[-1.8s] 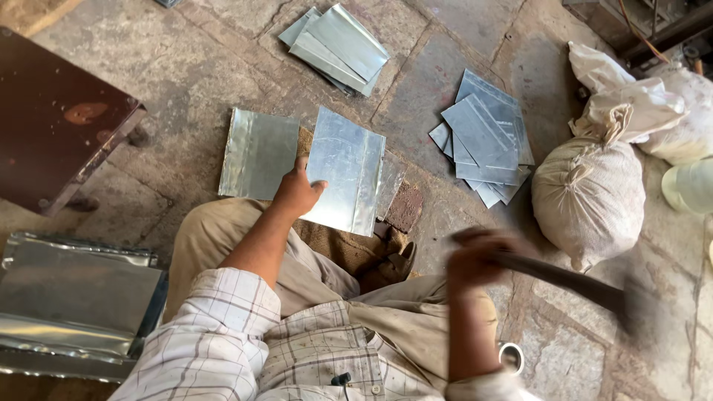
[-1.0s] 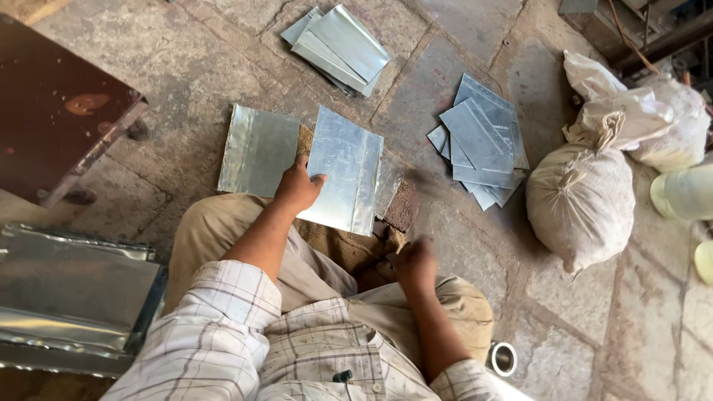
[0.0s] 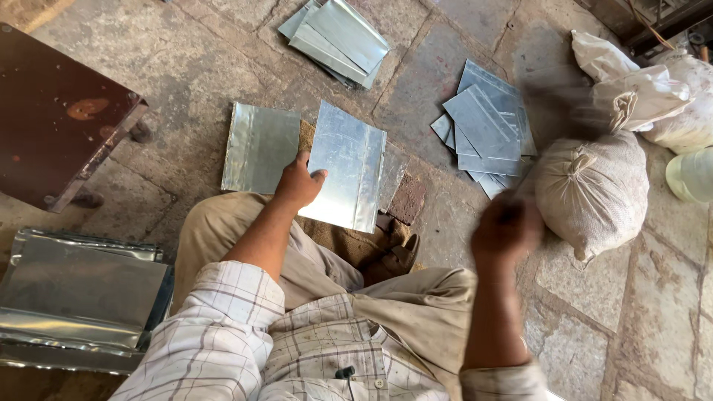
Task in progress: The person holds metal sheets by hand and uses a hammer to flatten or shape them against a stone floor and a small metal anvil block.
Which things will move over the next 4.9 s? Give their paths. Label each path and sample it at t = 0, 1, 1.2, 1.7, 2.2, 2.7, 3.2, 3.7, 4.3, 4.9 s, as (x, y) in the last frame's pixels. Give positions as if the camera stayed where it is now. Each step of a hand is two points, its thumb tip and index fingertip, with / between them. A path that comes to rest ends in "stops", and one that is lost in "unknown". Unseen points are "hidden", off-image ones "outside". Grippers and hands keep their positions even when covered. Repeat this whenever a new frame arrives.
hammer: (540, 162) (499, 219) (423, 195) (456, 213) (629, 224) (530, 161) (413, 198) (453, 196) (561, 227) (571, 206)
galvanized metal sheet with creased edge: (345, 166) (343, 175) (342, 174) (344, 176) (342, 180) (341, 175) (339, 180) (338, 180) (337, 182) (338, 187)
left hand: (325, 172)/(306, 154) (324, 177)/(307, 159) (322, 175)/(305, 156) (323, 178)/(306, 160) (323, 179)/(304, 168) (321, 176)/(308, 169) (320, 179)/(303, 160) (318, 174)/(302, 157) (316, 177)/(301, 161) (319, 180)/(307, 168)
right hand: (499, 199)/(492, 215) (439, 220)/(440, 221) (425, 232)/(427, 235) (426, 225)/(426, 227) (523, 207)/(524, 209) (491, 197)/(491, 205) (413, 232)/(416, 233) (436, 215)/(434, 219) (471, 205)/(471, 208) (493, 201)/(496, 207)

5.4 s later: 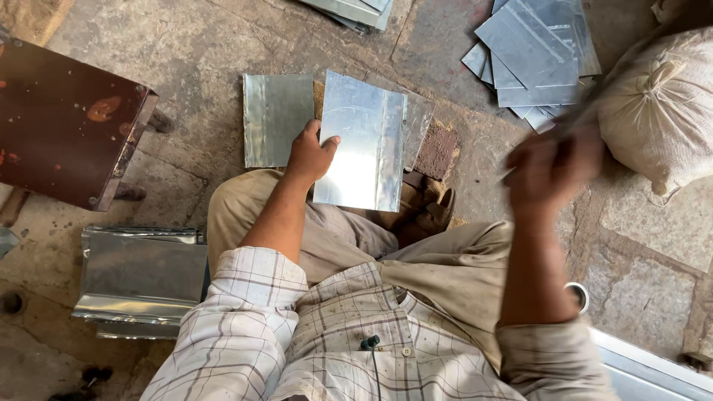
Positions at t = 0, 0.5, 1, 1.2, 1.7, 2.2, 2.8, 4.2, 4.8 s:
hammer: (596, 102) (438, 134) (527, 128) (440, 123) (467, 128) (609, 80) (603, 52) (558, 73) (485, 117)
left hand: (338, 135)/(321, 122) (337, 137)/(319, 122) (338, 137)/(325, 125) (338, 139)/(324, 126) (340, 142)/(325, 128) (340, 143)/(330, 134) (340, 146)/(326, 135) (340, 145)/(329, 136) (328, 131)/(322, 137)
right hand: (543, 142)/(540, 140) (445, 140)/(447, 148) (491, 132)/(481, 125) (445, 140)/(445, 147) (457, 138)/(448, 143) (579, 112)/(554, 94) (591, 78)/(568, 65) (533, 113)/(517, 91) (475, 146)/(472, 138)

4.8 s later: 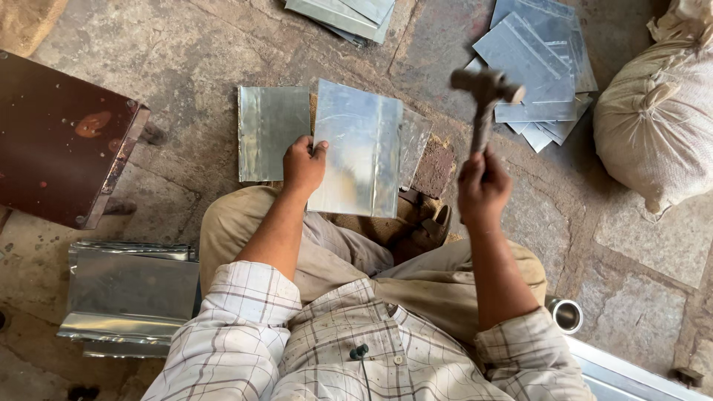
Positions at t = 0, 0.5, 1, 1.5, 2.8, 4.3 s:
hammer: (481, 128) (462, 147) (436, 175) (435, 181) (712, 238) (444, 184)
galvanized metal sheet with creased edge: (356, 148) (350, 142) (346, 136) (344, 133) (339, 123) (345, 121)
left hand: (325, 141)/(319, 147) (323, 141)/(312, 140) (321, 140)/(306, 133) (316, 134)/(302, 128) (323, 133)/(306, 132) (328, 132)/(308, 131)
right hand: (471, 157)/(468, 149) (458, 179)/(457, 167) (438, 193)/(441, 184) (438, 195)/(444, 189) (684, 257)/(661, 225) (443, 203)/(444, 196)

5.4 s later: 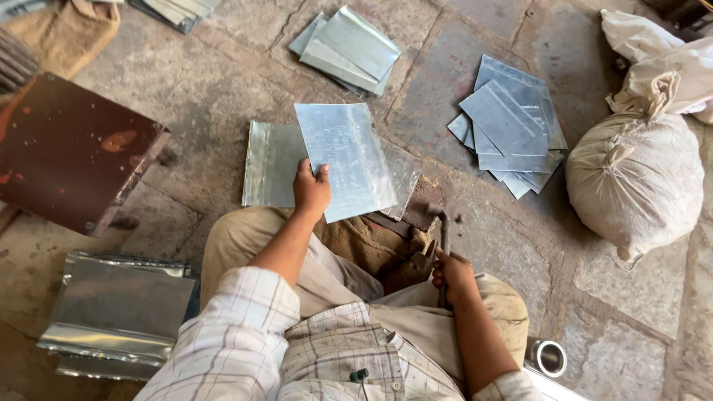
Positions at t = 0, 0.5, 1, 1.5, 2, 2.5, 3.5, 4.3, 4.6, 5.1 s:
hammer: (444, 243) (443, 247) (453, 235) (691, 305) (461, 186) (410, 232) (631, 187) (652, 253) (420, 217) (616, 285)
galvanized metal sheet with creased edge: (345, 160) (365, 187) (358, 179) (346, 161) (350, 157) (353, 158) (359, 162) (363, 164) (359, 164) (365, 169)
left hand: (326, 163)/(318, 160) (323, 176)/(341, 162) (339, 185)/(316, 187) (344, 176)/(308, 177) (347, 172)/(315, 173) (351, 172)/(318, 174) (354, 176)/(319, 173) stops
right hand: (436, 251)/(434, 256) (438, 258)/(438, 264) (443, 246)/(439, 253) (586, 268)/(605, 257) (451, 216)/(461, 222) (421, 252)/(426, 250) (644, 242)/(612, 209) (615, 255)/(604, 242) (419, 249)/(425, 245) (489, 246)/(492, 239)

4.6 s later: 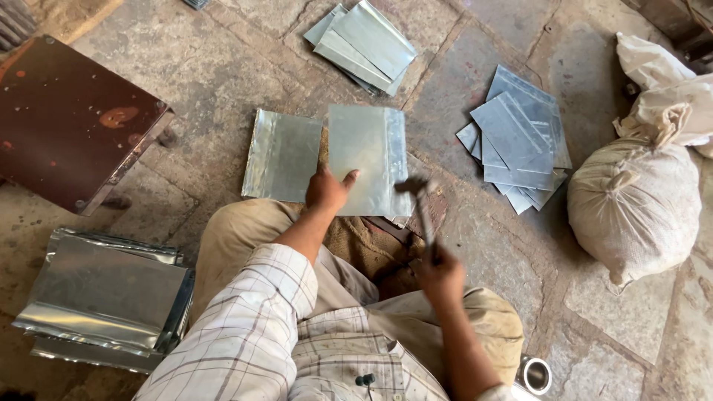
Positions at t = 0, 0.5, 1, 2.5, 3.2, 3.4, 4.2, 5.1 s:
hammer: (424, 221) (623, 309) (669, 226) (658, 302) (663, 283) (407, 215) (437, 192) (606, 185)
galvanized metal sheet with creased edge: (369, 160) (374, 167) (375, 171) (373, 178) (370, 180) (371, 179) (367, 185) (364, 185)
left hand: (360, 173)/(325, 166) (362, 177)/(330, 169) (362, 180)/(328, 168) (358, 185)/(329, 156) (354, 186)/(327, 157) (354, 184)/(328, 157) (347, 190)/(327, 157) (343, 194)/(325, 162)
right hand: (421, 252)/(426, 249) (499, 257)/(501, 250) (638, 256)/(613, 223) (556, 263)/(576, 255) (562, 265)/(549, 251) (419, 236)/(422, 228) (436, 230)/(440, 230) (557, 221)/(553, 223)

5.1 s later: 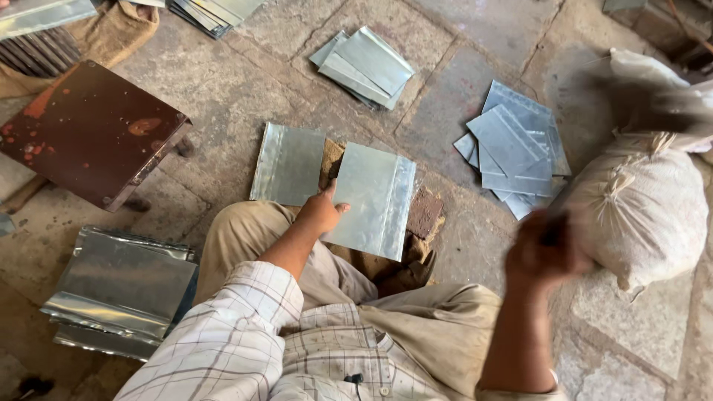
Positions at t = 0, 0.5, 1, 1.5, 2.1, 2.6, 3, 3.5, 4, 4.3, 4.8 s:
hammer: (585, 184) (439, 201) (484, 209) (589, 157) (521, 187) (428, 201) (506, 152) (476, 159) (432, 190) (525, 156) (488, 171)
left hand: (350, 209)/(334, 180) (346, 211)/(332, 181) (347, 214)/(331, 185) (347, 217)/(335, 186) (350, 207)/(325, 204) (347, 206)/(323, 202) (349, 205)/(324, 201) (348, 204)/(325, 203) (348, 204)/(326, 205) (348, 202)/(326, 204) (342, 198)/(322, 201)
right hand: (543, 220)/(540, 222) (439, 232)/(442, 226) (460, 224)/(461, 219) (525, 203)/(534, 191) (495, 227)/(496, 223) (435, 222)/(438, 219) (475, 199)/(488, 191) (468, 198)/(479, 187) (436, 221)/(448, 205) (494, 201)/(511, 193) (477, 218)/(493, 206)

